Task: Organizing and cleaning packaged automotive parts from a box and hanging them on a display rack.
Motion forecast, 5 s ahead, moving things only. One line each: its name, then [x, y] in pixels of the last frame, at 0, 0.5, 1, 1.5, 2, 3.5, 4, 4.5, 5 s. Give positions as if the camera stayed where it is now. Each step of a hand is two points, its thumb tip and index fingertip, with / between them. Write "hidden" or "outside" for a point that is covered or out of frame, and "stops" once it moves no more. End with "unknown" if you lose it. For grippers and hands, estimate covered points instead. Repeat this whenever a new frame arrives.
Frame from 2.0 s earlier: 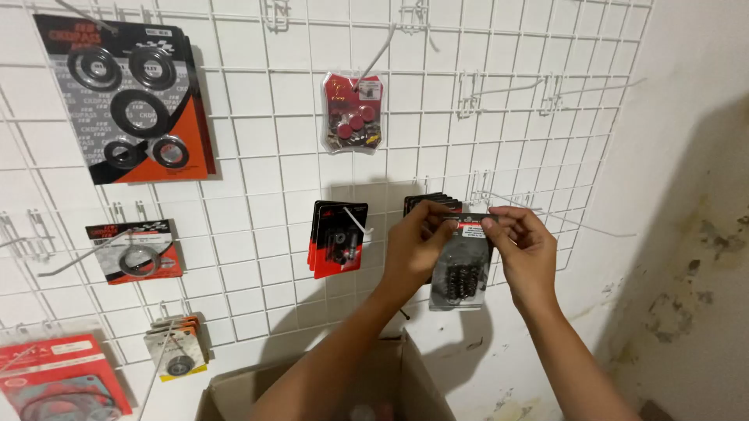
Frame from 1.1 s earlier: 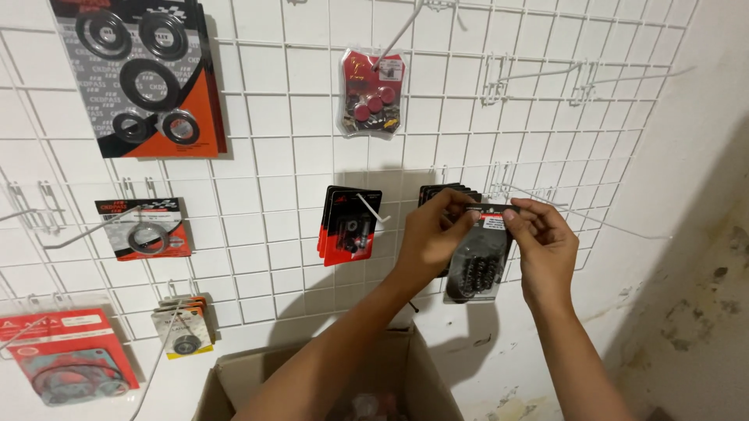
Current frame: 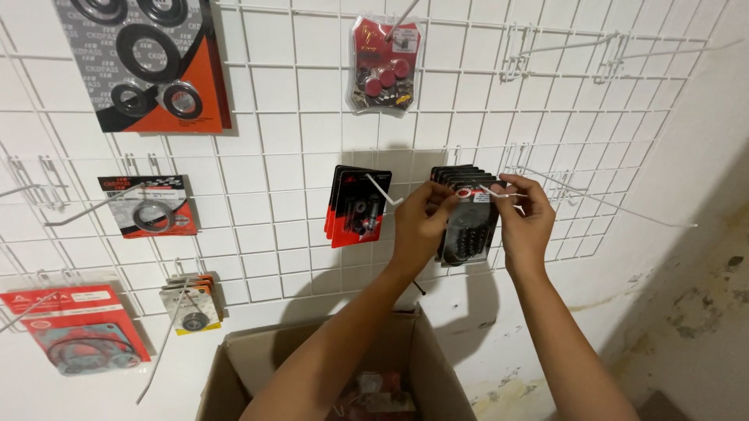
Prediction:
dark grey and yellow cloth: hidden hidden outside outside [385, 379] [328, 384] [319, 387] [336, 384] [358, 369]
left hand: [455, 195]/[452, 197] [451, 199]/[444, 200] [362, 357]/[358, 349] outside outside [309, 355]/[341, 358] [295, 356]/[335, 359] [312, 355]/[342, 358] [293, 348]/[327, 351]
right hand: [490, 186]/[501, 178] [491, 194]/[517, 171] [385, 315]/[415, 296] outside [395, 388]/[387, 357] [331, 377]/[333, 360] [328, 410]/[316, 388] [336, 386]/[335, 373] [361, 385]/[364, 379]

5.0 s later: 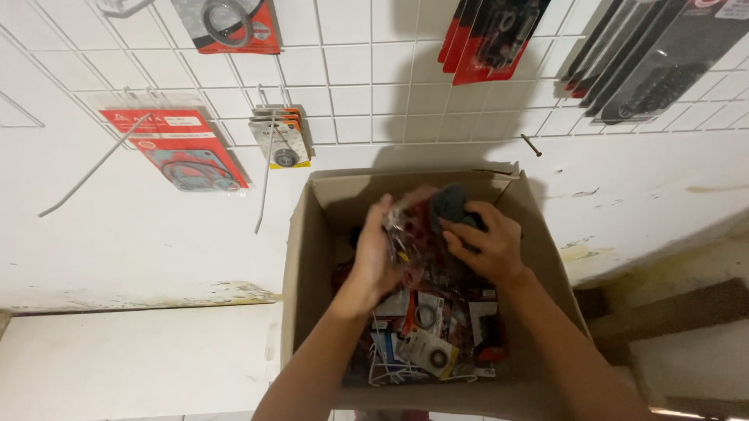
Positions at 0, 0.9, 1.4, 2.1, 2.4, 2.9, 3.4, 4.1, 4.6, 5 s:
dark grey and yellow cloth: [454, 215] [432, 227] [433, 227] [429, 231] [428, 236] [443, 218] [449, 223] [448, 218] [453, 220] [448, 231]
red blister pack of rollers: [412, 230] [411, 236] [413, 242] [415, 241] [416, 241] [417, 240] [409, 219] [404, 217] [411, 220] [404, 215]
left hand: [388, 182]/[418, 192] [394, 186]/[413, 193] [401, 209]/[407, 211] [399, 201]/[437, 239] [400, 208]/[438, 229] [401, 198]/[419, 250] [367, 199]/[395, 196] [363, 190]/[397, 202] [371, 197]/[407, 207] [360, 187]/[366, 191]
right hand: [449, 231]/[453, 226] [430, 221]/[430, 210] [431, 225]/[437, 215] [420, 231]/[430, 223] [413, 230]/[421, 226] [438, 213]/[446, 211] [442, 227]/[442, 219] [439, 212]/[434, 203] [446, 218]/[441, 210] [444, 213]/[442, 188]

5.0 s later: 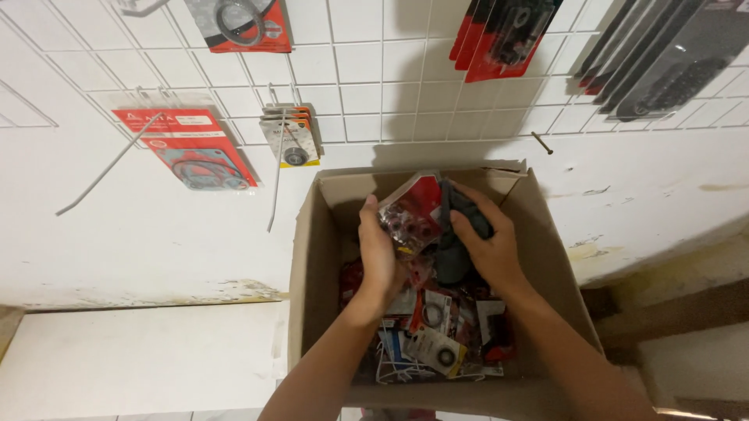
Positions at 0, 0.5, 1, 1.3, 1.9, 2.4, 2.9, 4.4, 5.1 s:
dark grey and yellow cloth: [458, 232] [471, 222] [449, 244] [471, 206] [449, 247] [440, 230] [443, 230] [440, 218] [436, 226]
red blister pack of rollers: [412, 215] [430, 210] [411, 198] [430, 209] [416, 203] [408, 199] [409, 205] [406, 208] [418, 207]
left hand: [369, 187]/[374, 190] [409, 194]/[433, 193] [382, 186]/[408, 179] [414, 199]/[433, 192] [385, 197]/[403, 186] [387, 204]/[396, 190] [387, 201]/[389, 192] [382, 199]/[384, 192] [404, 201]/[409, 189]
right hand: [453, 213]/[451, 188] [469, 201]/[469, 184] [444, 221]/[458, 213] [464, 189]/[473, 187] [441, 227]/[456, 224] [432, 229]/[439, 223] [435, 228]/[445, 225] [429, 226]/[436, 219] [431, 226]/[427, 212]

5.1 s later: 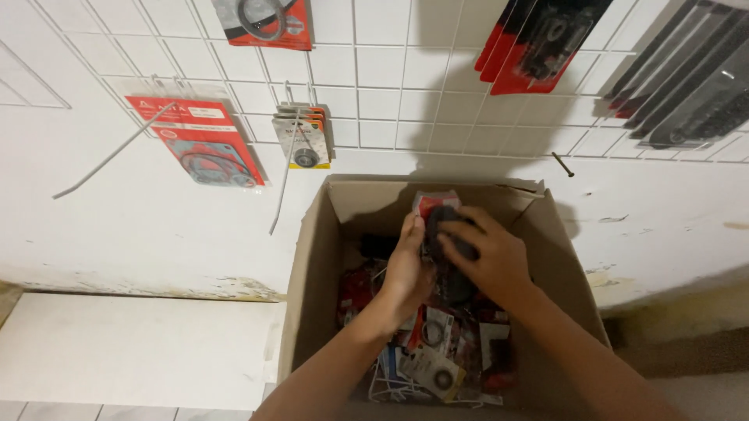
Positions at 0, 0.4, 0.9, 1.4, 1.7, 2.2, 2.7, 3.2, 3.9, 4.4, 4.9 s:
dark grey and yellow cloth: [451, 243] [444, 254] [440, 257] [445, 266] [464, 250] [434, 267] [467, 235] [494, 228] [498, 245] stops
red blister pack of rollers: [433, 222] [440, 223] [437, 231] [444, 231] [446, 235] [444, 229] [452, 229] [459, 242] [461, 248] [471, 267] [470, 271]
left hand: [419, 215]/[424, 203] [421, 220]/[432, 215] [412, 228]/[420, 224] [421, 221]/[419, 224] [435, 210]/[432, 207] [419, 221]/[435, 217] [440, 227]/[447, 209] [449, 231]/[446, 216] [447, 236]/[462, 231] [476, 266]/[469, 271] [466, 249]/[467, 256]
right hand: [445, 242]/[442, 227] [442, 259]/[443, 246] [435, 266]/[430, 249] [434, 268]/[436, 256] [455, 247]/[463, 240] [432, 278]/[437, 270] [463, 238]/[469, 227] [485, 218]/[488, 207] [482, 227]/[481, 214] [471, 235]/[469, 225] [478, 233]/[475, 227]

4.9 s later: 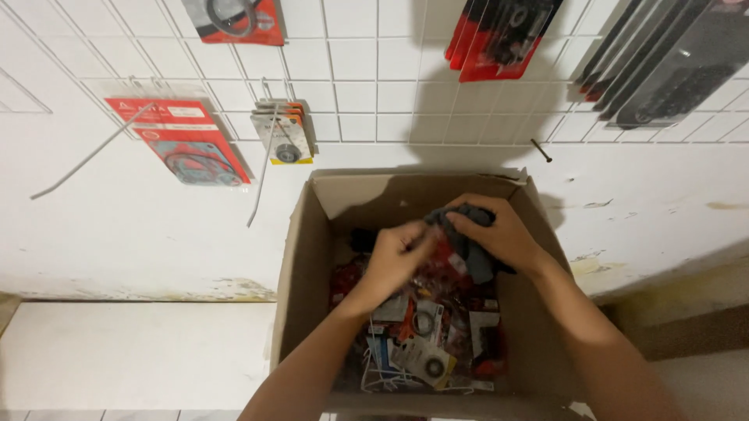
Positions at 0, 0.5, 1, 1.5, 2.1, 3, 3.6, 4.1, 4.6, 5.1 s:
dark grey and yellow cloth: [470, 234] [480, 246] [467, 250] [470, 243] [451, 252] [440, 262] [461, 239] [452, 248] [441, 254] [461, 211]
red blister pack of rollers: [442, 260] [422, 248] [422, 264] [424, 263] [415, 218] [395, 213] [401, 211] [412, 210] [398, 205] [408, 216]
left hand: [436, 238]/[438, 245] [414, 226]/[418, 234] [420, 240]/[422, 245] [424, 242]/[428, 245] [389, 200]/[406, 217] [363, 196]/[382, 210] [403, 200]/[400, 193] [397, 200]/[402, 200] [378, 198]/[380, 191] [381, 196]/[385, 186]
right hand: [449, 222]/[447, 217] [452, 231]/[449, 229] [443, 238]/[441, 236] [446, 230]/[443, 226] [446, 221]/[443, 220] [435, 236]/[430, 235] [450, 215]/[449, 214] [456, 217]/[452, 215] [440, 228]/[433, 229] [459, 197]/[475, 171]

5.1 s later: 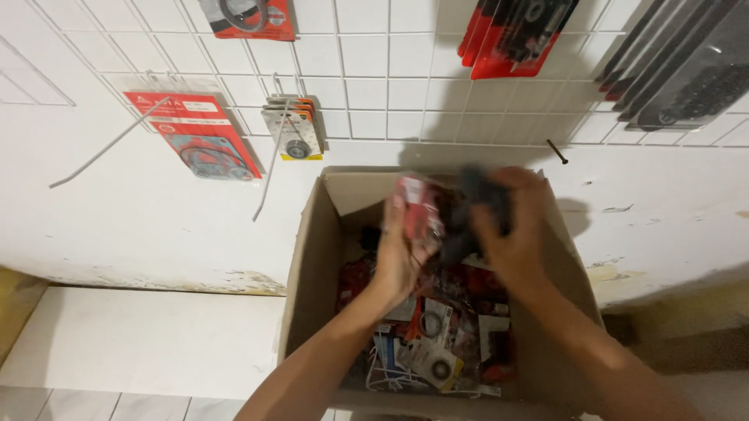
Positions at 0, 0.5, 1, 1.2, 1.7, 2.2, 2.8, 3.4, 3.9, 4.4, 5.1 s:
dark grey and yellow cloth: [477, 213] [439, 244] [450, 228] [433, 240] [474, 213] [443, 237] [428, 248] [404, 255] [440, 244] [443, 233] [435, 242]
red blister pack of rollers: [421, 216] [443, 210] [431, 233] [425, 214] [428, 211] [413, 208] [421, 228] [427, 223] [417, 242] [422, 254] [412, 245]
left hand: [395, 195]/[399, 184] [407, 195]/[427, 195] [425, 198]/[425, 200] [404, 201]/[432, 212] [424, 188]/[424, 186] [422, 205]/[413, 193] [402, 202]/[424, 212] [406, 205]/[426, 210] [413, 203]/[413, 228] [424, 205]/[438, 221] [412, 195]/[418, 221]
right hand: [476, 199]/[493, 172] [428, 269]/[432, 247] [445, 216]/[446, 205] [420, 223]/[426, 213] [450, 166]/[454, 168] [432, 205]/[430, 202] [421, 242]/[427, 217] [402, 283]/[397, 252] [424, 258]/[429, 232] [437, 219]/[443, 199] [433, 248]/[427, 226]

